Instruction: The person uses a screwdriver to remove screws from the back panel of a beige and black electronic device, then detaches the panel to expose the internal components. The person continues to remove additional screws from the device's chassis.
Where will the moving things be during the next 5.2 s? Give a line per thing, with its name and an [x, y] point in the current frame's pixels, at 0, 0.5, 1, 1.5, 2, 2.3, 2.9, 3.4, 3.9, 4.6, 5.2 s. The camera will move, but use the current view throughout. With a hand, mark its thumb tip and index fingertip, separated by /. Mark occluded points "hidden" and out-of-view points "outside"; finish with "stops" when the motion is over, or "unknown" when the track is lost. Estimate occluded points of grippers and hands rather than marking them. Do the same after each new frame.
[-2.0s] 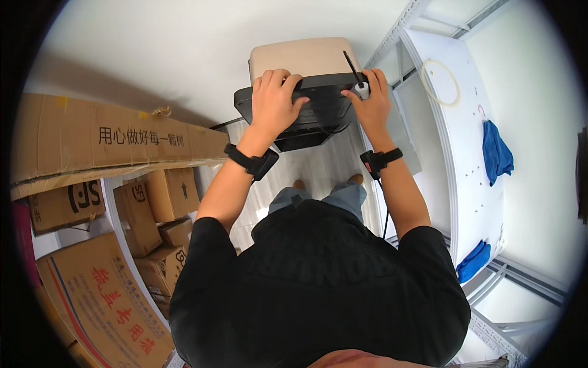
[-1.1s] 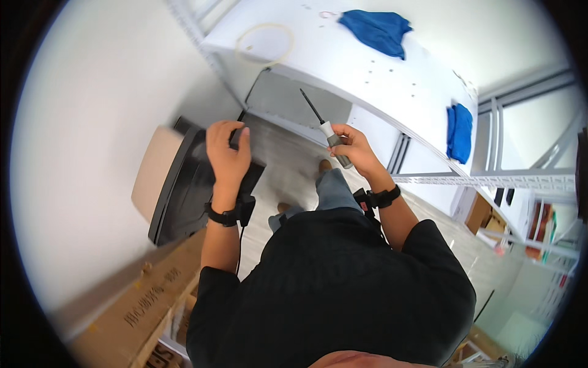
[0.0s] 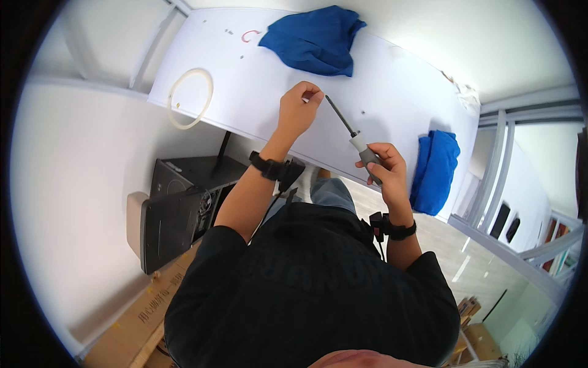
gray-handled screwdriver: [357, 141] [290, 160] [225, 221] [191, 251] [178, 253] [173, 253] [170, 252] [170, 251] [165, 256] [172, 248] [170, 252]
small metal screw: [322, 95] [238, 143] [195, 211] [168, 236] [152, 235] [150, 236] hidden hidden hidden hidden hidden
left hand: [320, 95]/[320, 95] [233, 143]/[237, 142] [192, 211]/[195, 210] [166, 237]/[168, 233] [156, 233]/[159, 227] [158, 237]/[161, 231] [153, 236]/[141, 231] stops
right hand: [370, 164]/[369, 147] [312, 172]/[303, 157] [242, 229]/[234, 218] [203, 262]/[199, 248] [190, 267]/[187, 254] [185, 266]/[183, 254] [185, 267]/[179, 250] [181, 260]/[181, 246] [177, 266]/[177, 253] [183, 257]/[186, 248] [182, 262]/[184, 251]

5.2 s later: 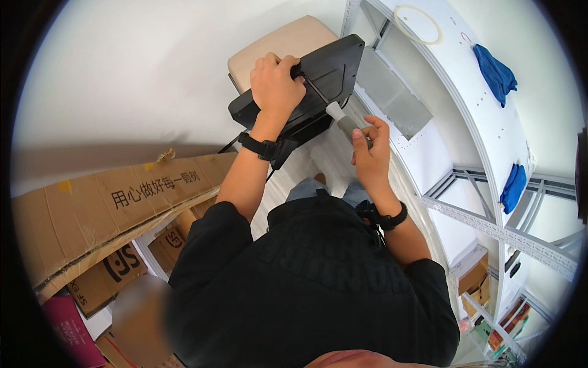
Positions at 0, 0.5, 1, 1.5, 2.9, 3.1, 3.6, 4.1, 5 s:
gray-handled screwdriver: [334, 110] [343, 118] [445, 152] [496, 171] [464, 124] [442, 122] [403, 104] [386, 95] [389, 82]
small metal screw: hidden hidden [504, 129] [504, 129] [444, 86] [417, 80] [375, 59] [360, 51] hidden
left hand: [298, 77]/[297, 62] [297, 77]/[294, 62] [399, 83]/[401, 76] [495, 133]/[495, 126] [440, 80]/[442, 86] [414, 75]/[415, 81] [371, 71]/[366, 70] [350, 53]/[355, 36] [350, 50]/[357, 39]
right hand: [354, 131]/[365, 121] [354, 144]/[364, 127] [447, 173]/[444, 162] [496, 185]/[495, 178] [473, 141]/[470, 128] [453, 138]/[448, 124] [417, 124]/[409, 108] [397, 117]/[393, 101] [401, 105]/[413, 93]

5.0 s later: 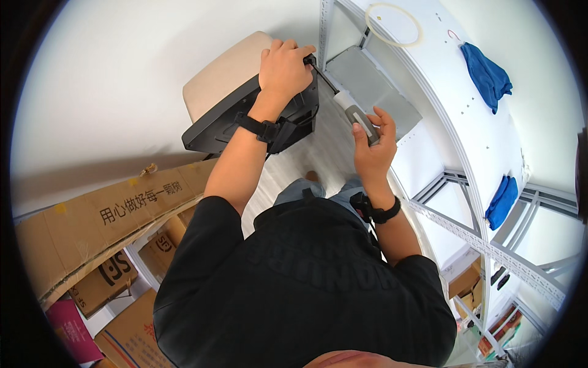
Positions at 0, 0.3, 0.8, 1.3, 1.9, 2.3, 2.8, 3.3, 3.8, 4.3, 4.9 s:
gray-handled screwdriver: [344, 99] [343, 100] [345, 97] [341, 97] [343, 97] [348, 102] [382, 124] [458, 156] [481, 190] [480, 167] [442, 132]
small metal screw: [487, 147] [487, 147] [487, 147] [487, 147] [487, 147] [487, 147] [487, 147] [487, 147] [482, 147] [482, 124] [413, 97]
left hand: [305, 64]/[313, 50] [305, 63]/[314, 50] [304, 62]/[314, 49] [305, 62]/[313, 50] [304, 62]/[313, 50] [303, 60]/[312, 49] [303, 63]/[309, 50] [436, 103]/[441, 99] [477, 149]/[480, 145] [477, 119]/[478, 121] [404, 96]/[408, 96]
right hand: [356, 125]/[372, 110] [361, 119]/[372, 109] [370, 118]/[378, 110] [360, 129]/[380, 112] [368, 125]/[380, 113] [374, 124]/[372, 118] [410, 147]/[402, 142] [463, 184]/[458, 171] [482, 211]/[480, 199] [485, 185]/[483, 175] [456, 146]/[451, 136]

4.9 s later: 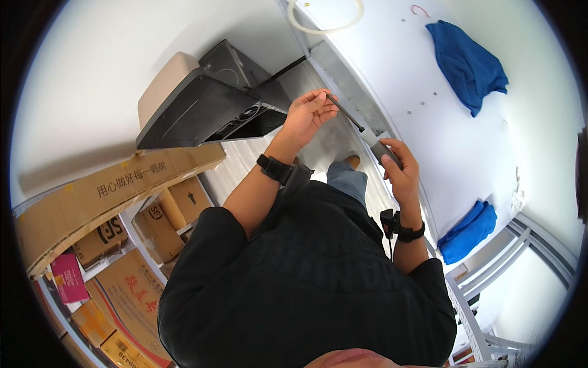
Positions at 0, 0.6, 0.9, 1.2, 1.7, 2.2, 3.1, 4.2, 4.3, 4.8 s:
gray-handled screwdriver: [368, 136] [293, 141] [278, 134] [268, 130] [260, 123] [258, 119] [259, 118] [256, 119] stops
small metal screw: [327, 95] [267, 103] [255, 97] [245, 95] [238, 92] hidden hidden hidden hidden hidden
left hand: [322, 92]/[328, 93] [267, 111]/[273, 113] [259, 106]/[261, 90] [259, 100]/[262, 88] [260, 98]/[262, 89] stops
right hand: [385, 156]/[383, 141] [299, 152]/[298, 145] [283, 146]/[285, 139] [273, 140]/[275, 134] [267, 133]/[267, 128] [262, 138]/[279, 124] [270, 133]/[281, 129] [269, 132]/[275, 130] [267, 134]/[277, 130] [264, 132]/[272, 130]

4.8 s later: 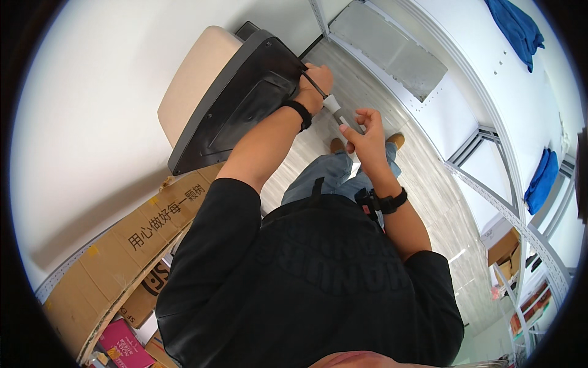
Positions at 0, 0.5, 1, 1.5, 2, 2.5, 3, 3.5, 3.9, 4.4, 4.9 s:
gray-handled screwdriver: [331, 103] [332, 103] [332, 103] [333, 102] [354, 112] [479, 146] [517, 123] [504, 98] [443, 109] [310, 184] [258, 197]
small metal screw: hidden hidden hidden hidden hidden [513, 56] [498, 47] [492, 45] [396, 69] [247, 172] [205, 177]
left hand: [320, 80]/[318, 73] [321, 79]/[317, 72] [321, 79]/[317, 73] [322, 76]/[318, 73] [319, 80]/[317, 77] [438, 70]/[434, 66] [492, 50]/[489, 44] [478, 37]/[476, 42] [376, 64]/[383, 66] [247, 156]/[255, 154] [209, 165]/[218, 161]
right hand: [354, 114]/[356, 111] [351, 114]/[355, 109] [354, 112]/[352, 111] [357, 111]/[351, 109] [370, 128]/[368, 123] [479, 170]/[480, 161] [519, 144]/[517, 137] [514, 122]/[511, 110] [464, 129]/[458, 113] [331, 200]/[330, 184] [274, 214]/[274, 199]

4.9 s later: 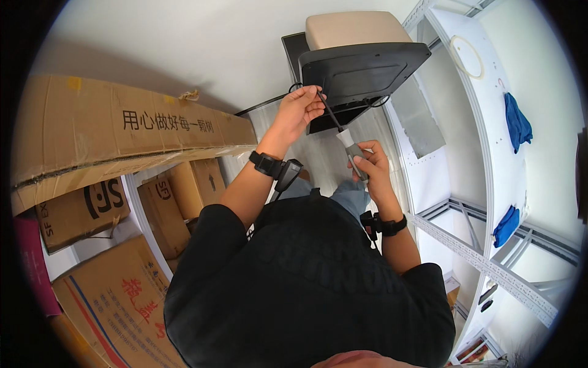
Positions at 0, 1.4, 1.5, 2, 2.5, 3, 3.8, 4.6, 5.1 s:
gray-handled screwdriver: [345, 138] [331, 112] [333, 112] [326, 113] [326, 115] [328, 115] [334, 108] [358, 129] [418, 142]
small metal screw: [318, 90] [310, 68] hidden hidden hidden hidden hidden hidden hidden
left hand: [311, 88]/[320, 90] [307, 68]/[311, 50] [307, 68]/[311, 50] [307, 68]/[310, 51] [307, 69]/[310, 52] [307, 70]/[311, 51] [306, 67]/[310, 49] [307, 63]/[310, 51] [363, 74]/[368, 59]
right hand: [356, 158]/[358, 147] [336, 139]/[349, 126] [338, 137]/[347, 126] [345, 131]/[333, 124] [339, 130]/[331, 133] [343, 125]/[335, 126] [352, 120]/[348, 118] [377, 142]/[371, 138] [422, 162]/[423, 154]

